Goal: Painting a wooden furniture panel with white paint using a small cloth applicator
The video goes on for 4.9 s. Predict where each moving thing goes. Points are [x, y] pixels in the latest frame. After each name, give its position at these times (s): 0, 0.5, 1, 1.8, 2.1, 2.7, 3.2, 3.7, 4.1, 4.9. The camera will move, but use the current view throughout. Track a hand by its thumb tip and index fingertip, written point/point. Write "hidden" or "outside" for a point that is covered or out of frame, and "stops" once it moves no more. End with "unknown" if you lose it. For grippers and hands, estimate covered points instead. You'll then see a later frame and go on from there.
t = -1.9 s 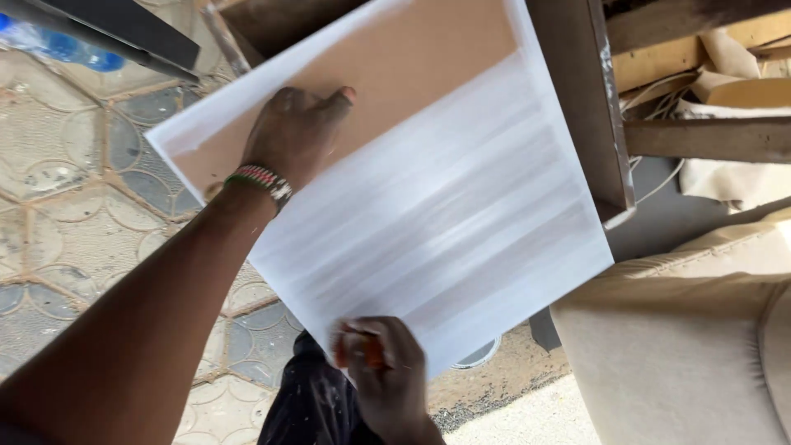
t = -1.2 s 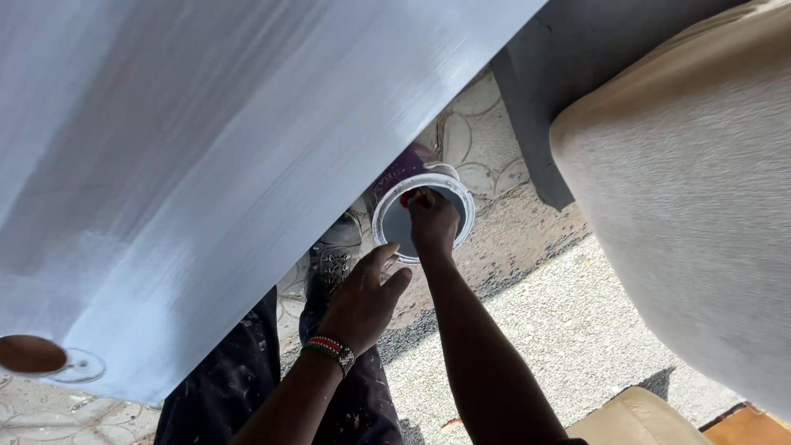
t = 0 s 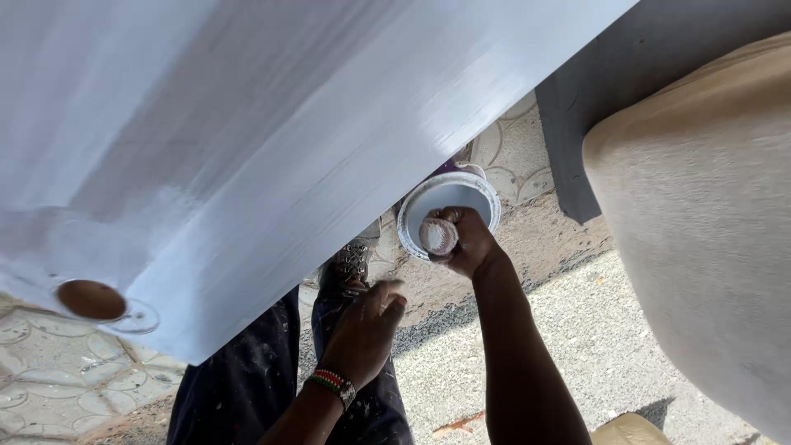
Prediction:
small orange cloth paint applicator: [439, 235] [484, 95] hidden hidden outside hidden hidden hidden hidden hidden

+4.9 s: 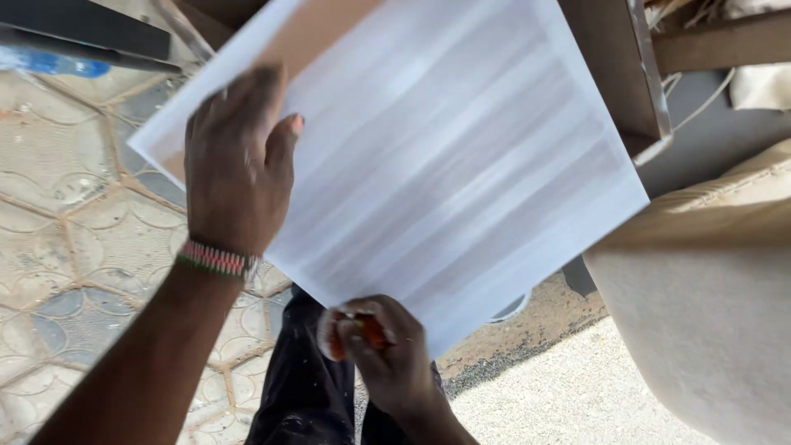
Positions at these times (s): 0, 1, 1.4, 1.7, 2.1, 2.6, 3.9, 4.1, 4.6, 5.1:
small orange cloth paint applicator: [349, 334] [496, 275] [487, 287] [488, 294] [507, 300] [587, 234] outside [204, 191] outside outside
left hand: [294, 121]/[279, 66] [517, 305]/[495, 292] [505, 298]/[489, 291] [502, 298]/[489, 294] [521, 323]/[526, 320] [399, 179]/[413, 187] [269, 27]/[284, 14] [271, 29]/[282, 13] [272, 30]/[286, 20] [270, 32]/[284, 20]
right hand: [344, 326]/[341, 320] [491, 275]/[491, 277] [499, 292]/[496, 283] [499, 289]/[492, 281] [519, 296]/[514, 291] [605, 221]/[587, 212] outside [203, 199]/[182, 175] outside outside

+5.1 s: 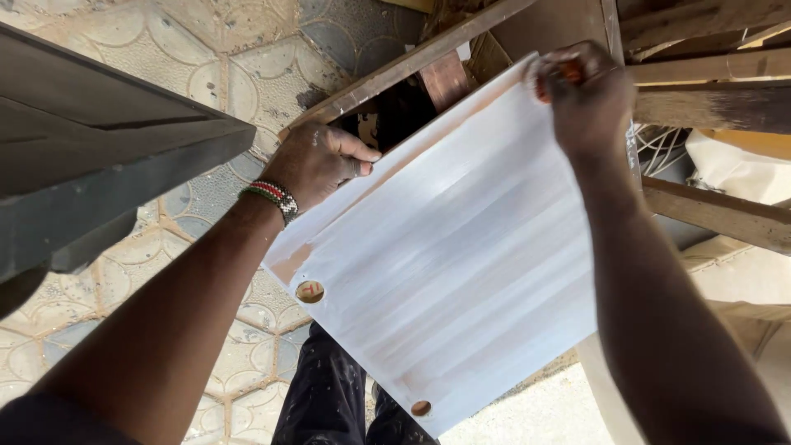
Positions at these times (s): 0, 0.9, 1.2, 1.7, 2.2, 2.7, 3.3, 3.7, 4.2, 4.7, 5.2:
small orange cloth paint applicator: [555, 77] [374, 205] [310, 263] [285, 284] [572, 67] [263, 343] [487, 363] [527, 335] [550, 326] [574, 317] [522, 413]
left hand: [369, 169]/[379, 158] [341, 172]/[371, 154] [359, 152]/[377, 161] [362, 148]/[386, 158] [348, 167]/[374, 173] [332, 171]/[367, 153] [430, 385]/[429, 370] [473, 359]/[464, 361] [500, 362]/[493, 364] [482, 394]/[475, 391] outside
right hand: [549, 67]/[548, 63] [369, 197]/[377, 199] [315, 269]/[307, 264] [283, 284]/[278, 278] [575, 73]/[553, 75] [257, 344]/[252, 328] [501, 369]/[504, 369] [541, 341]/[543, 344] [464, 383]/[464, 375] [571, 314]/[565, 323] [522, 415]/[516, 414]

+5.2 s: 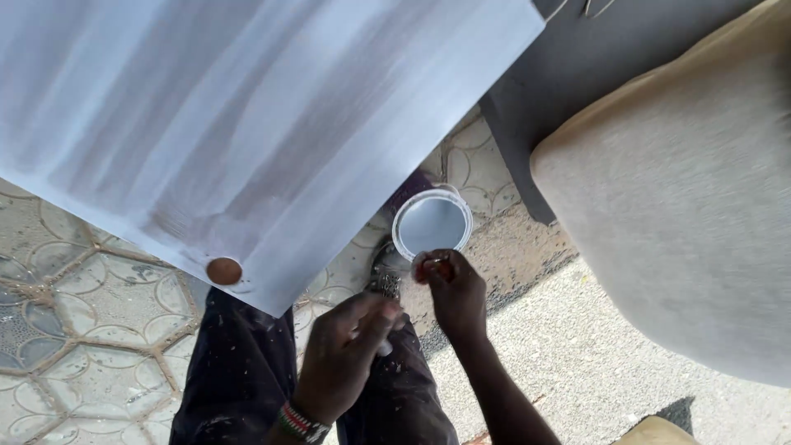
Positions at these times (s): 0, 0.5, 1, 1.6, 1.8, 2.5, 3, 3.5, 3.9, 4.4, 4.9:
small orange cloth paint applicator: [428, 267] [431, 206] [424, 210] [417, 228] [434, 226] [407, 156] [381, 47] outside [236, 293] [253, 250] outside
left hand: [389, 307]/[402, 312] [395, 262]/[393, 248] [393, 261]/[392, 251] [385, 251]/[389, 242] [382, 245]/[384, 219] [364, 231]/[414, 211] [57, 258]/[109, 260] [11, 231]/[25, 196] outside outside/[37, 151] outside/[21, 155]
right hand: [428, 269]/[420, 269] [430, 212]/[423, 210] [423, 217]/[419, 215] [430, 226]/[427, 220] [440, 218]/[437, 218] [424, 165]/[407, 154] [376, 41]/[376, 27] outside [219, 284]/[231, 281] [251, 242]/[238, 242] outside

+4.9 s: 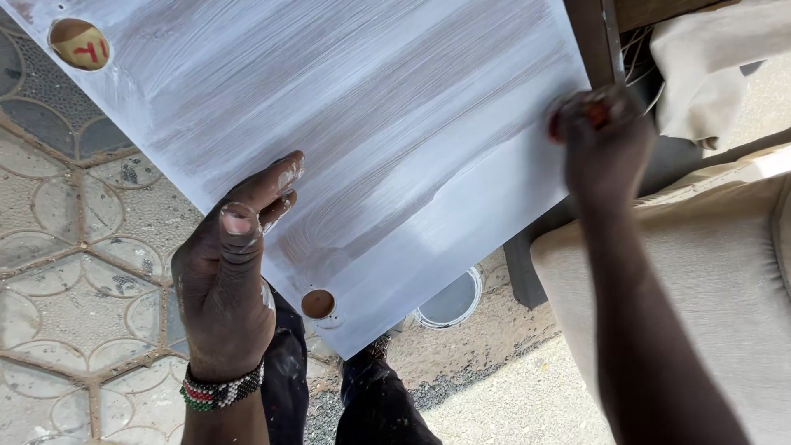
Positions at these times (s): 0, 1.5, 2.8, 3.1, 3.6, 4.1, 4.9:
small orange cloth paint applicator: [576, 117] [453, 293] [431, 298] [442, 282] [438, 284] [429, 296] [493, 324]
left hand: [234, 219]/[289, 177] [455, 337]/[441, 314] [439, 310]/[421, 297] [433, 317]/[419, 303] [433, 314]/[417, 302] [432, 311]/[418, 298] [512, 339]/[516, 334]
right hand: [572, 124]/[582, 121] [449, 297]/[443, 295] [440, 295]/[440, 294] [440, 285]/[433, 281] [440, 288]/[432, 288] [440, 299]/[441, 297] [497, 310]/[496, 316]

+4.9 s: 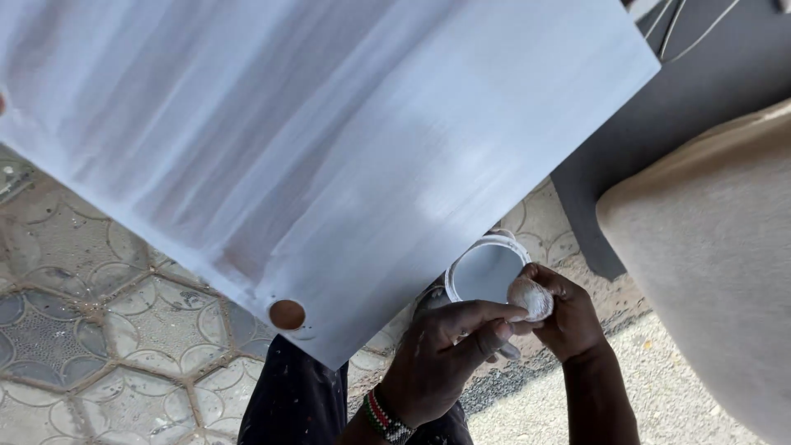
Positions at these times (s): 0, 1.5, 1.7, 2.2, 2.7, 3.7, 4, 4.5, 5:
small orange cloth paint applicator: [529, 298] outside [310, 223] outside [425, 3] [304, 70] [200, 179] [194, 172] [395, 372]
left hand: [507, 323]/[528, 313] outside outside outside outside outside outside outside [316, 420]/[373, 408]
right hand: [533, 281]/[531, 288] outside [309, 225]/[293, 217] outside outside/[419, 14] [300, 25]/[302, 88] [186, 202]/[186, 179] [196, 169]/[182, 160] [410, 370]/[400, 363]

